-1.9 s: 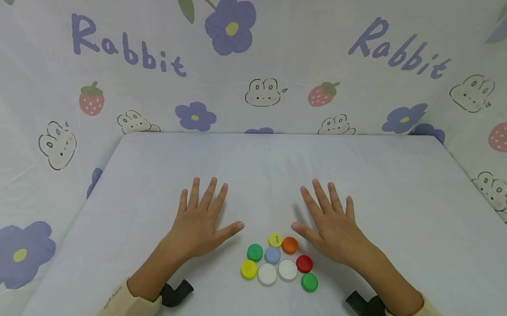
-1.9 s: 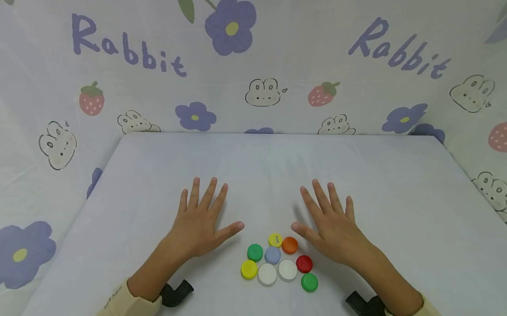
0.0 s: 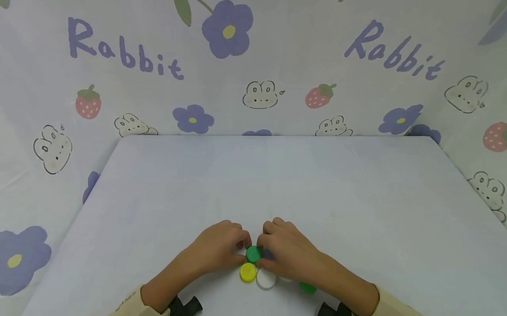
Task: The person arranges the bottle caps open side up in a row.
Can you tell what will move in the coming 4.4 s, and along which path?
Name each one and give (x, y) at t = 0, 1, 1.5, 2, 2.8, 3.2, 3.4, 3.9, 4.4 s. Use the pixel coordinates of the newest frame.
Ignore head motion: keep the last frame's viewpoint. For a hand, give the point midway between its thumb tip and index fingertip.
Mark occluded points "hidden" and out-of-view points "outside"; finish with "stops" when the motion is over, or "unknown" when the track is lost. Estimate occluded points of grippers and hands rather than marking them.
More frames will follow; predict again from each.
green bottle cap: (253, 255) (255, 233) (256, 230) (252, 229) (254, 225) stops
left hand: (253, 246) (256, 233) (254, 222) (252, 219) (255, 221) (255, 220) (256, 220) (262, 229) (267, 236)
right hand: (262, 248) (261, 229) (262, 224) (258, 225) (262, 222) (263, 220) (267, 221) (281, 234) (279, 239)

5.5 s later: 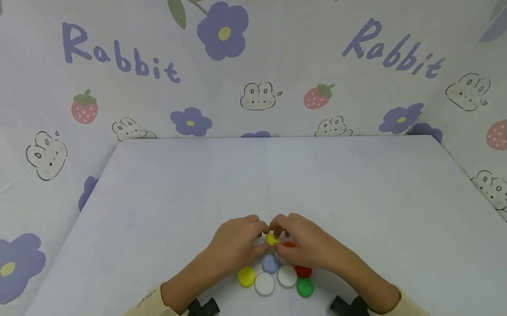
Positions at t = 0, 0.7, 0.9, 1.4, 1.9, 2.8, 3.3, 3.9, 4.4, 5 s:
small yellow bottle cap: (272, 239) (267, 250) (263, 254) (261, 253) (259, 252) (270, 234) stops
left hand: (270, 232) (267, 235) (266, 234) (263, 250) (255, 241) (268, 229) (265, 225) (266, 224) (277, 232) (281, 240)
right hand: (275, 234) (273, 239) (271, 236) (270, 239) (267, 239) (274, 229) (271, 225) (273, 221) (294, 238) (291, 243)

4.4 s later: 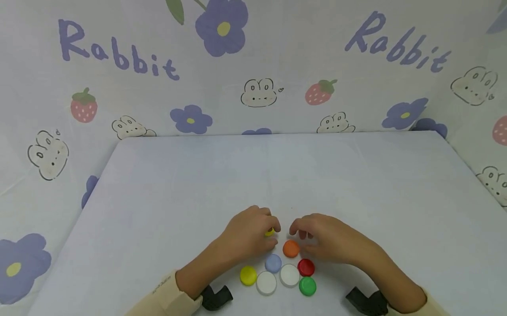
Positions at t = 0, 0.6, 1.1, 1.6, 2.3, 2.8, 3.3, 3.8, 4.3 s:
orange bottle cap: (291, 248) (290, 248) (289, 241) (289, 235) (287, 231) (288, 229) (290, 226) (289, 226) (284, 228)
left hand: (278, 230) (283, 238) (285, 235) (288, 231) (287, 222) (288, 222) (286, 220) (284, 221) (281, 223)
right hand: (296, 236) (293, 241) (291, 237) (293, 231) (292, 225) (292, 221) (290, 221) stops

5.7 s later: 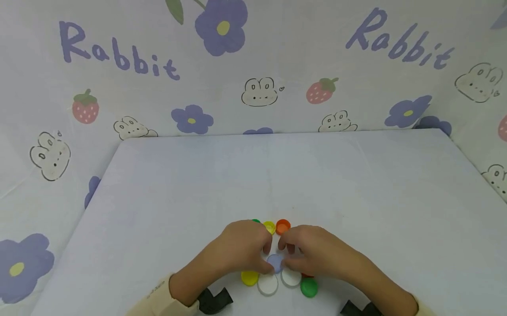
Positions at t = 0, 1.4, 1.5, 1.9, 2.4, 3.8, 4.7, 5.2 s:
light blue bottle cap: (275, 262) (276, 236) (275, 234) (280, 228) (284, 223) (297, 226) stops
left hand: (270, 254) (277, 236) (277, 236) (277, 227) (284, 218) (293, 220) (289, 221) (286, 262)
right hand: (284, 248) (280, 230) (281, 228) (281, 220) (283, 221) (300, 221) (301, 224) (299, 263)

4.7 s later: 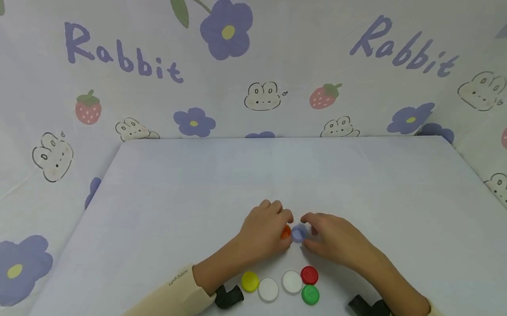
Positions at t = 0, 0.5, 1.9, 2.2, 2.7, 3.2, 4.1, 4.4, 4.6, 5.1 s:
red bottle cap: (309, 275) (309, 275) (307, 270) (306, 262) (305, 251) (306, 237) (315, 234) stops
left hand: (290, 227) (287, 268) (301, 264) (301, 260) (300, 249) (298, 234) (307, 228) stops
right hand: (303, 229) (301, 269) (311, 261) (309, 256) (305, 244) (305, 235) (313, 230) stops

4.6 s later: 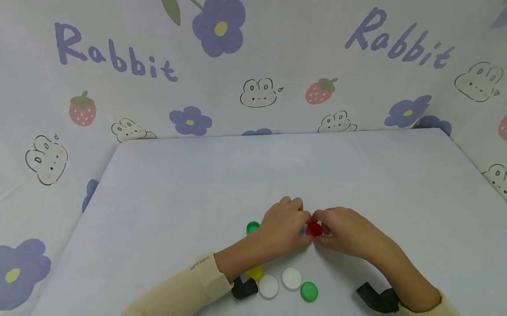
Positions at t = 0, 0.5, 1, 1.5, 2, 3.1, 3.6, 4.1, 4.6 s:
white bottle cap: (269, 286) (269, 286) (269, 286) (269, 286) (269, 286) (266, 277) (267, 268) (269, 260) (268, 257)
left hand: (306, 225) (305, 225) (294, 224) (275, 260) (270, 275) (268, 269) (268, 256) (268, 248) (267, 245)
right hand: (314, 227) (313, 228) (313, 227) (294, 251) (280, 272) (267, 271) (269, 262) (271, 244) (269, 251)

